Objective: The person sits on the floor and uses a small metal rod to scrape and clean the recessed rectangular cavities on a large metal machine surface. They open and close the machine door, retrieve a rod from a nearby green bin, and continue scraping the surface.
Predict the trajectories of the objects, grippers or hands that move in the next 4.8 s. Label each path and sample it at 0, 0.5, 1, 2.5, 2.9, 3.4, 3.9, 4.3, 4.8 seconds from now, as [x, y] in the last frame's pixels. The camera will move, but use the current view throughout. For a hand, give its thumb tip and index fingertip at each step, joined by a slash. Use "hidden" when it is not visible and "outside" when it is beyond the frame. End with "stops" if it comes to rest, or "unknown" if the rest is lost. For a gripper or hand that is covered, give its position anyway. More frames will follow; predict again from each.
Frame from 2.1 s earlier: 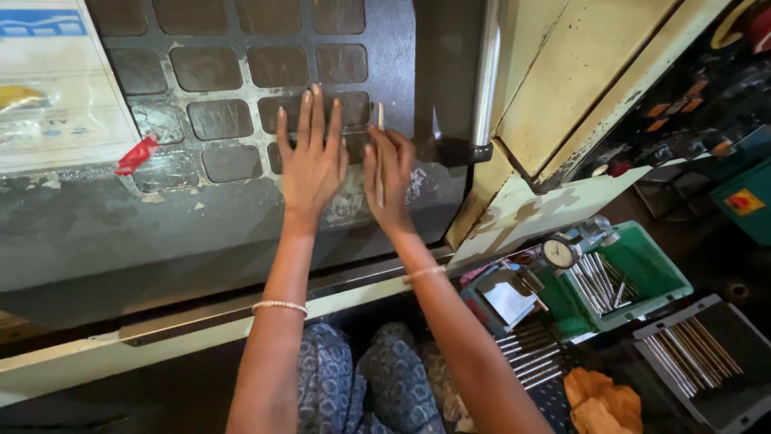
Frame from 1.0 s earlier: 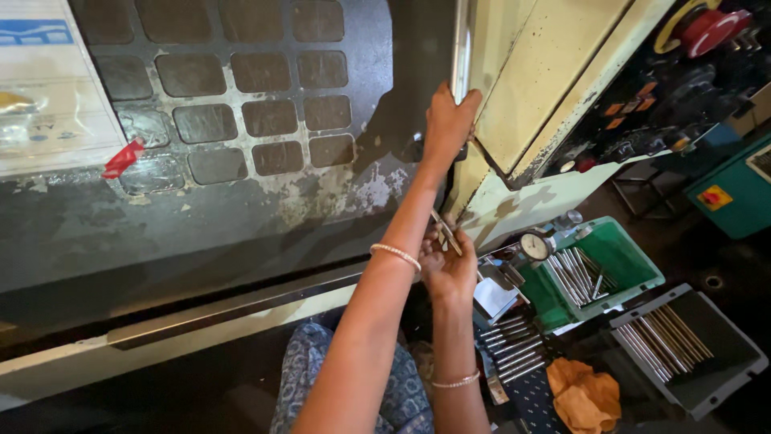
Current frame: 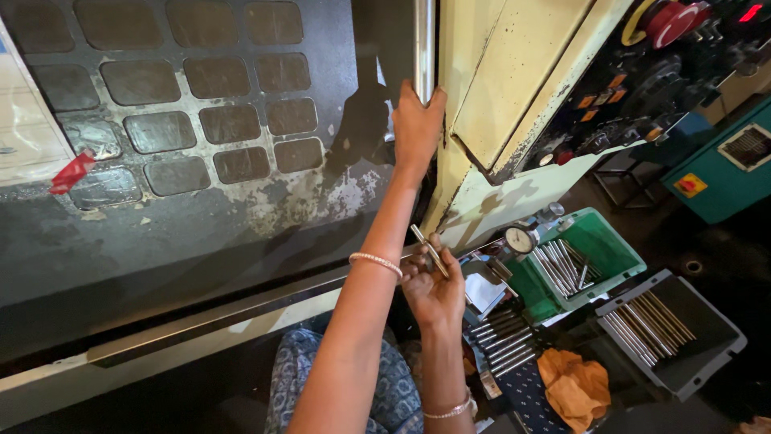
right hand: [447, 252]/[434, 237] [448, 253]/[437, 238] [450, 252]/[437, 237] [450, 254]/[436, 237] [454, 250]/[440, 234] [452, 251]/[439, 233] [450, 251]/[437, 232] [464, 257]/[438, 234] [451, 253]/[437, 239]

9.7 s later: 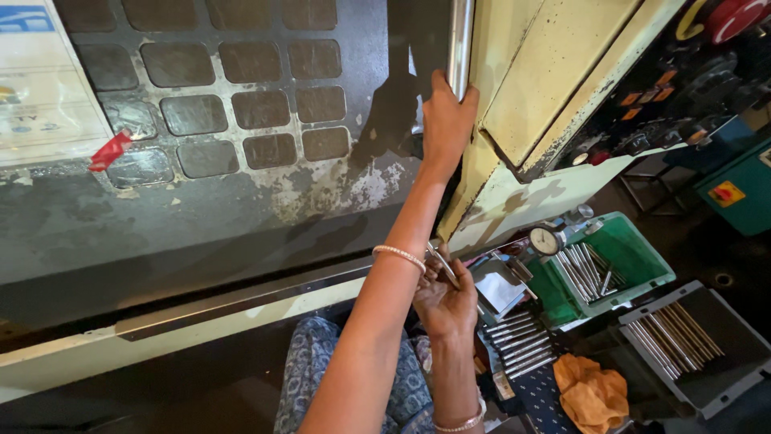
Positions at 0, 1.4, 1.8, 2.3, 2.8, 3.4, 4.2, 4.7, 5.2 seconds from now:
grey sliding machine door with window grid and handle: [270, 151] [273, 150] [273, 151] [273, 152] [273, 152] [272, 152] [271, 154] [234, 161] [191, 160]
small steel rod: [443, 265] [448, 254] [457, 244] [465, 234] [468, 230] [466, 230] [472, 236] [479, 223] [492, 202]
left hand: [472, 86]/[451, 76] [469, 87]/[450, 77] [470, 86]/[447, 77] [472, 85]/[449, 76] [472, 88]/[451, 78] [472, 87]/[449, 77] [471, 91]/[450, 83] [434, 94]/[412, 87] [377, 89]/[362, 100]
right hand: [458, 261]/[443, 245] [466, 257]/[452, 241] [476, 245]/[461, 229] [485, 237]/[471, 222] [490, 232]/[474, 217] [487, 232]/[473, 218] [493, 237]/[477, 222] [498, 224]/[482, 209] [511, 199]/[492, 188]

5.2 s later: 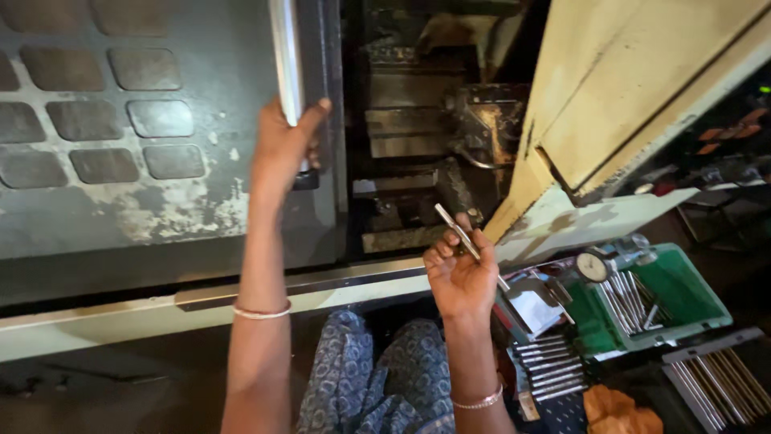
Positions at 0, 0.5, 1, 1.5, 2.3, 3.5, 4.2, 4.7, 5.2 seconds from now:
grey sliding machine door with window grid and handle: [104, 165] [42, 165] [36, 171] [55, 168] [62, 171] [65, 169] [78, 164] [79, 162] [82, 157]
small steel rod: [459, 231] [441, 152] [343, 105] [343, 116] [333, 106] [337, 99] [342, 97] [346, 94] [350, 92]
small steel rod: hidden [312, 103] [314, 107] [363, 98] [328, 137] [364, 113] [365, 112] [364, 126] [397, 226]
left hand: [326, 101]/[314, 110] outside outside outside/[219, 3] outside/[216, 11] outside/[218, 35] outside/[205, 17] outside/[218, 13] [258, 27]/[240, 28]
right hand: [480, 231]/[461, 216] [442, 143]/[415, 158] [325, 92]/[310, 105] [390, 73]/[381, 91] [341, 94]/[323, 101] [339, 105]/[343, 105] [337, 103]/[343, 102] [343, 106]/[345, 106] [392, 190]/[397, 196]

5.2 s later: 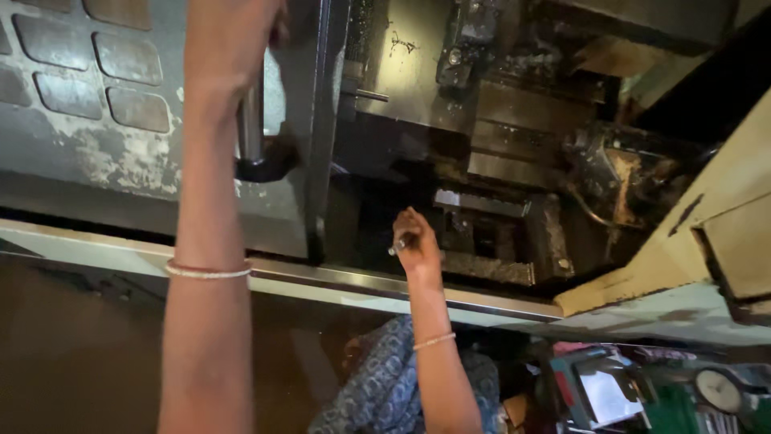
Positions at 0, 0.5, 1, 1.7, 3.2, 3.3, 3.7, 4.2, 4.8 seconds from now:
grey sliding machine door with window grid and handle: [67, 95] [96, 117] [197, 111] [443, 160] hidden hidden hidden [480, 171] [493, 175]
small steel rod: [399, 246] [456, 305] [476, 311] outside [633, 397] [631, 398] [617, 397] [632, 385] [638, 376]
left hand: [286, 4]/[269, 2] [259, 63]/[242, 77] [417, 90]/[405, 80] [688, 160]/[656, 151] unknown
right hand: [414, 206]/[416, 213] [488, 243]/[479, 256] [511, 266]/[498, 267] outside [614, 384]/[619, 380] [610, 386]/[617, 384] [590, 389]/[595, 390] [605, 381]/[610, 382] [612, 375]/[621, 374]

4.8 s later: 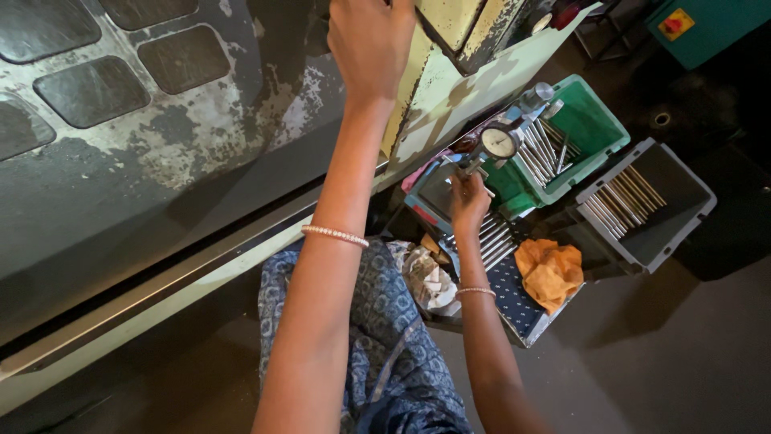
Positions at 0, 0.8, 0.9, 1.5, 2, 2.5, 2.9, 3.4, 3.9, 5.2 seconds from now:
small steel rod: [470, 166] [484, 170] [474, 168] [467, 174] [417, 228] [391, 220] [386, 232] [401, 252] [390, 279] [387, 254]
flat metal gauge block: hidden hidden hidden hidden [387, 234] [381, 228] [385, 233] [390, 246] [381, 263] [319, 277]
left hand: outside/[381, 3] outside outside [382, 211]/[367, 194] [361, 219]/[381, 227] [362, 218]/[385, 218] [366, 223]/[385, 222] [377, 232]/[389, 238] [372, 244]/[382, 253] [296, 226]/[326, 253]
right hand: [454, 179]/[459, 173] [477, 179]/[488, 170] [475, 177]/[485, 166] [472, 184]/[477, 170] [400, 236]/[395, 237] [409, 234]/[409, 216] [402, 246]/[398, 239] [394, 270]/[397, 270] [374, 293]/[379, 289] [374, 235]/[369, 223]

